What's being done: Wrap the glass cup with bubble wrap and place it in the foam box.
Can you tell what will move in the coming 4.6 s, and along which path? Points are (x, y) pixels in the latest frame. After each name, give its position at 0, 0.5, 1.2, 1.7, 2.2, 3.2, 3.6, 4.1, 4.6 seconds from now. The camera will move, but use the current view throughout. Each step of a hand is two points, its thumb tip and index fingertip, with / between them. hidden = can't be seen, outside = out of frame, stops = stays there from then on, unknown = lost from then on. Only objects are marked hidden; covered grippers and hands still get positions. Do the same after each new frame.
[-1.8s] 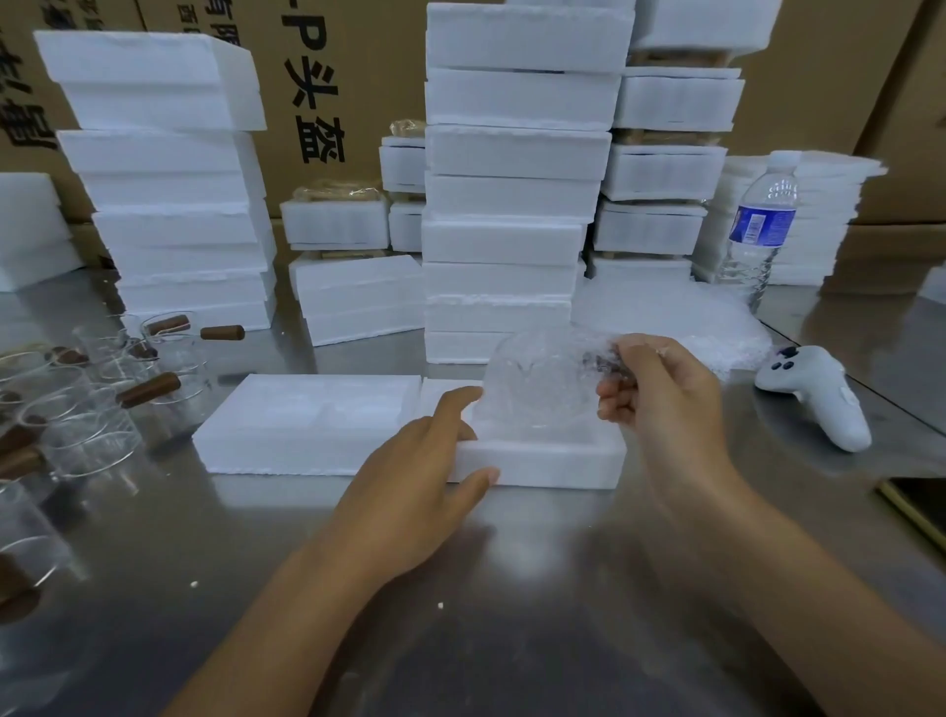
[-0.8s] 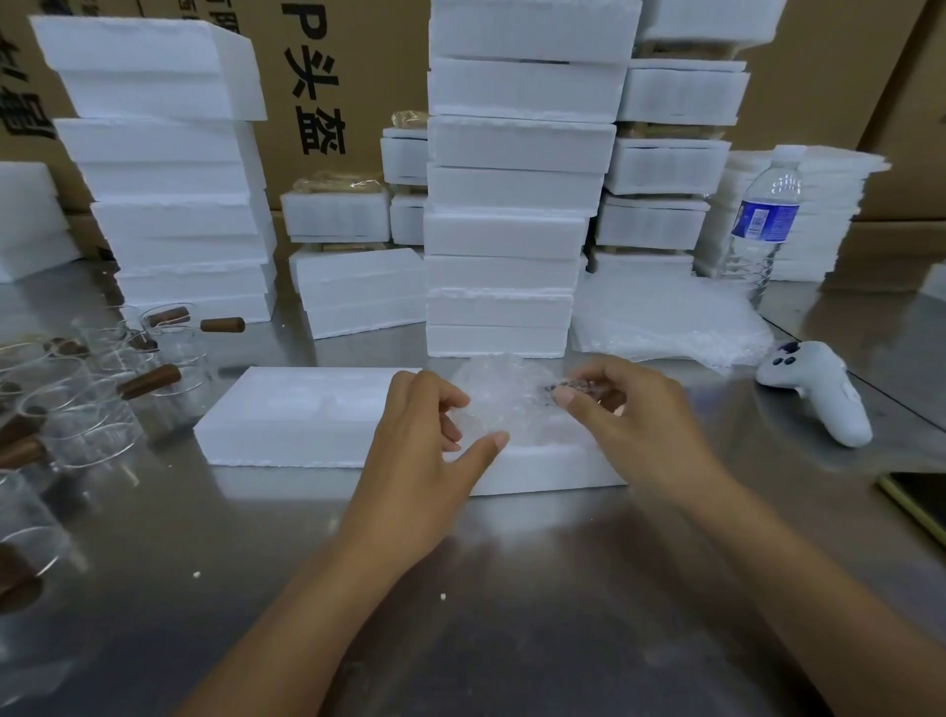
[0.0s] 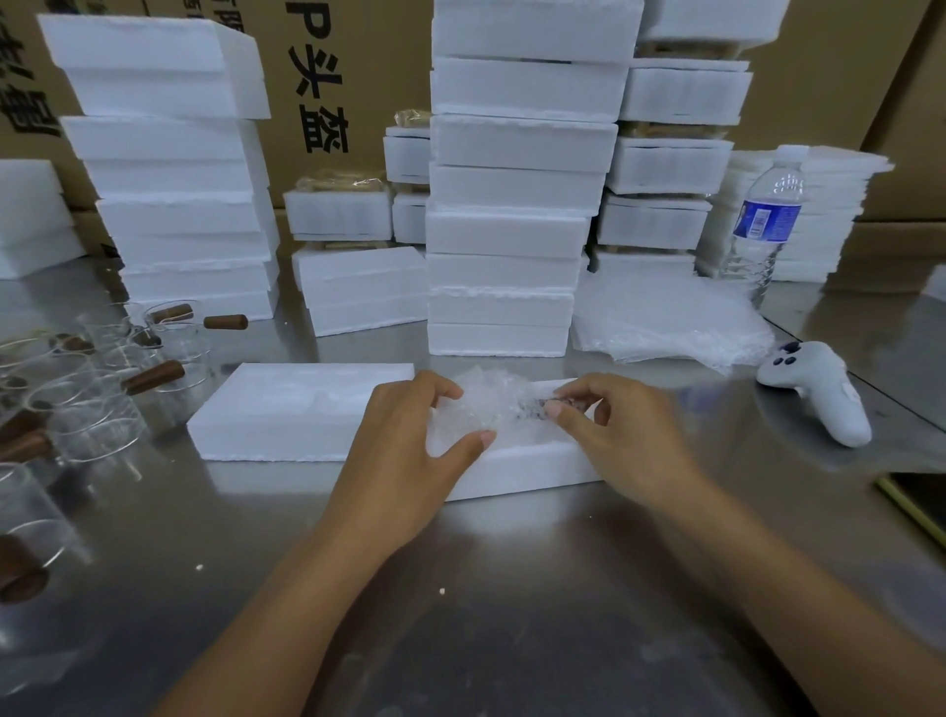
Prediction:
white foam box base: (525, 458) (524, 448) (495, 454) (502, 466) (502, 466) (513, 473) (496, 458) (495, 412) (486, 380)
white foam box lid: (299, 411) (299, 409) (358, 247) (513, 333) (504, 379) (510, 401) (501, 386) (503, 353) (494, 325)
left hand: (497, 433)/(468, 394) (407, 433)/(387, 393) (271, 279)/(276, 255) (371, 347)/(369, 307) (399, 358)/(392, 326) (409, 389)/(420, 353) (420, 366)/(401, 372) (438, 376)/(399, 353) (431, 391)/(415, 369)
right hand: (546, 399)/(551, 401) (601, 378)/(607, 351) (580, 375)/(589, 373) (633, 316)/(606, 327) (597, 350)/(574, 370) (573, 375)/(551, 361) (533, 404)/(548, 343) (534, 388)/(534, 342) (516, 349)/(516, 303)

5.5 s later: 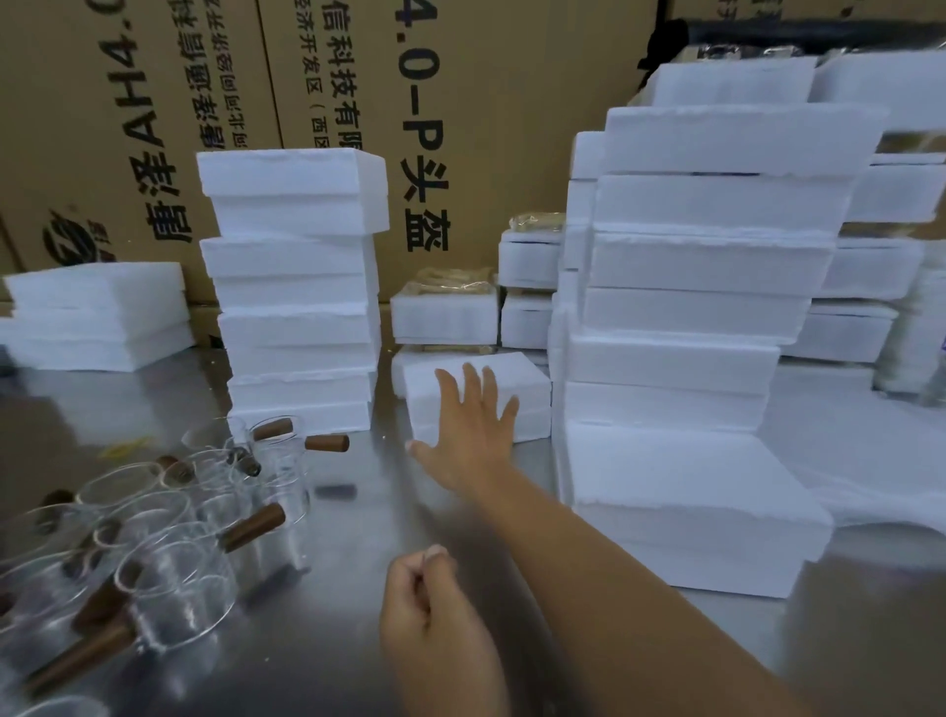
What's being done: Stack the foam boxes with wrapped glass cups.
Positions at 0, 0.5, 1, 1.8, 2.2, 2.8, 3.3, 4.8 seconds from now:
white foam box base: (525, 423) hidden hidden (401, 573) (418, 556) (503, 523) (680, 455) outside
white foam box lid: (477, 384) hidden hidden (396, 496) (409, 484) (385, 484) (660, 621) outside

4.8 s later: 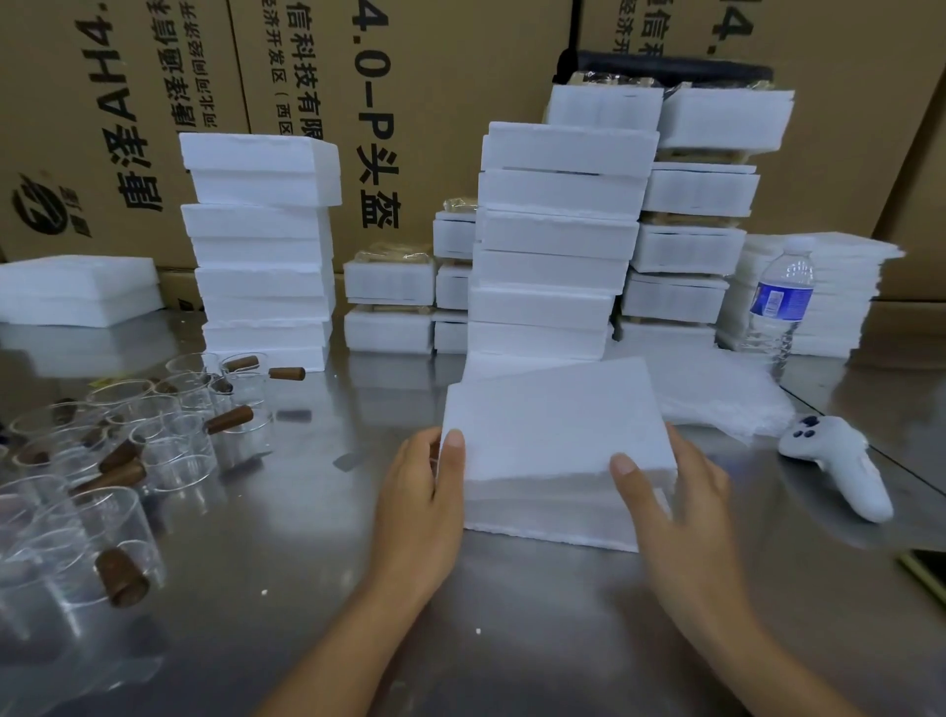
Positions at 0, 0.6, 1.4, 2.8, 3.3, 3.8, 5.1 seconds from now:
white foam box base: (547, 520) (643, 508) (549, 490) (581, 505) stops
white foam box lid: (556, 429) (490, 378) (335, 438) (334, 465) stops
glass cup with wooden handle: (106, 532) (106, 532) (106, 532) (108, 540) (154, 522) (426, 348) (420, 428)
left hand: (451, 429)/(466, 433) (499, 442)/(467, 389) (326, 425)/(281, 448) unknown
right hand: (623, 464)/(635, 411) (499, 412)/(564, 340) (529, 464)/(526, 460) (36, 565)/(88, 501) (156, 509)/(187, 530) (468, 356)/(444, 393) (683, 396)/(679, 378)

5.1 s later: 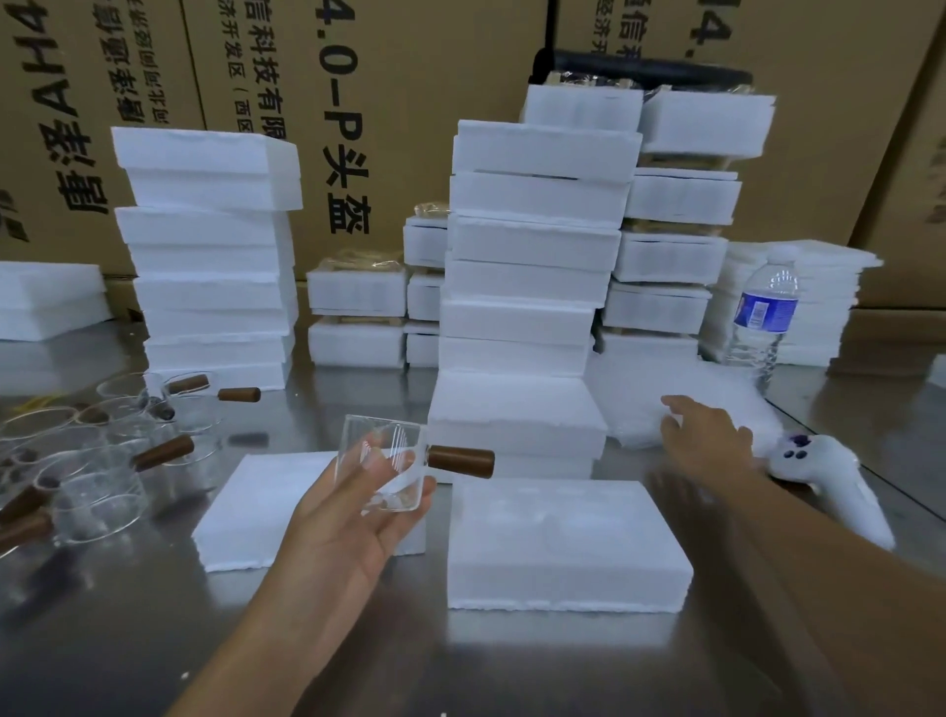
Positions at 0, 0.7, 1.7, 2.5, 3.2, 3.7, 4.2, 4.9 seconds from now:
glass cup with wooden handle: (383, 463) (387, 460) (328, 428) (529, 385) (559, 371) (571, 365) (526, 410) (482, 436)
clear bubble wrap bag: (687, 396) (658, 390) (426, 531) (442, 494) (464, 510) (465, 516) (405, 476) (438, 526)
left hand: (394, 467)/(410, 434) (384, 460)/(413, 436) (290, 450)/(349, 388) (503, 538)/(479, 467) (456, 508)/(450, 541) (443, 490)/(440, 526) (386, 445)/(408, 471) (458, 489)/(434, 485)
right hand: (670, 415)/(665, 395) (688, 370)/(684, 379) (423, 551)/(436, 488) (582, 442)/(576, 436) (601, 436)/(585, 437) (607, 433)/(591, 443) (594, 456)/(585, 447) (553, 484)/(536, 483)

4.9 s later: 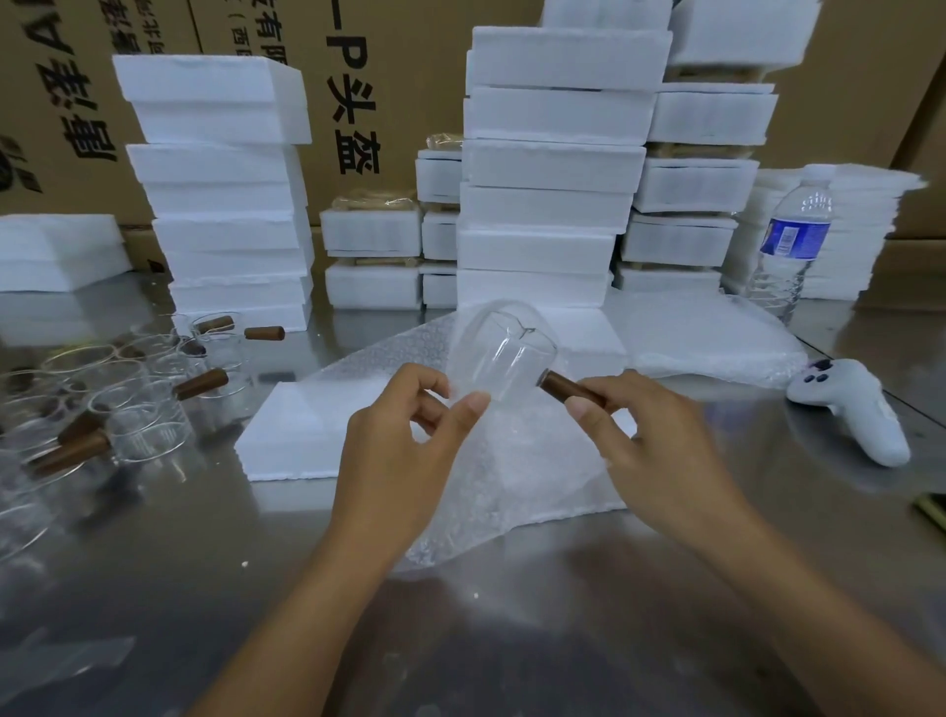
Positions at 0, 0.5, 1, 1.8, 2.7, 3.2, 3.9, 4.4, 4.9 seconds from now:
glass cup with wooden handle: (503, 359) (500, 391) (483, 357) hidden (456, 381) (427, 373) (480, 398) (509, 428) (476, 390)
clear bubble wrap bag: (466, 429) (470, 433) (469, 386) (527, 395) (528, 397) (494, 341) (546, 337) (597, 369) (529, 295)
left hand: (484, 393)/(459, 396) (485, 383)/(479, 384) (567, 437)/(560, 434) (454, 378)/(445, 384) (450, 370)/(481, 339) (398, 356)/(438, 332) (473, 372)/(477, 346) (538, 443)/(521, 373) (429, 356)/(471, 346)
right hand: (574, 395)/(557, 398) (561, 412)/(548, 405) (546, 441)/(553, 459) unknown

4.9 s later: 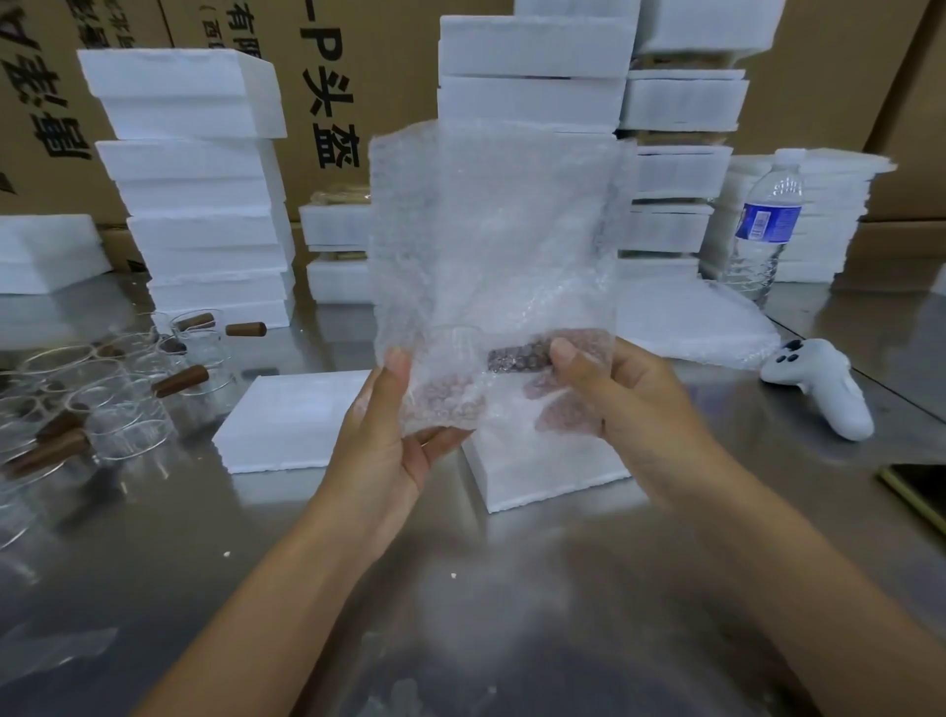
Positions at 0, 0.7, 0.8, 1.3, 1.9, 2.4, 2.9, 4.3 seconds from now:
glass cup with wooden handle: (446, 375) (458, 407) (465, 404) (476, 405) (471, 404) (491, 422) (495, 422) (472, 420)
clear bubble wrap bag: (495, 281) (472, 305) (481, 303) (499, 304) (513, 315) (514, 350) (502, 362) (470, 418)
left hand: (398, 343)/(443, 334) (391, 351)/(423, 386) (403, 337)/(438, 361) (478, 410)/(460, 347) (503, 415)/(471, 341) (531, 447)/(518, 378) (558, 463)/(532, 383) (538, 458)/(495, 366)
right hand: (551, 350)/(526, 343) (520, 380)/(508, 382) (536, 370)/(521, 372) (541, 363)/(530, 370) (556, 330)/(553, 371) (556, 343)/(562, 355) (549, 351)/(553, 362) (479, 410)/(487, 454)

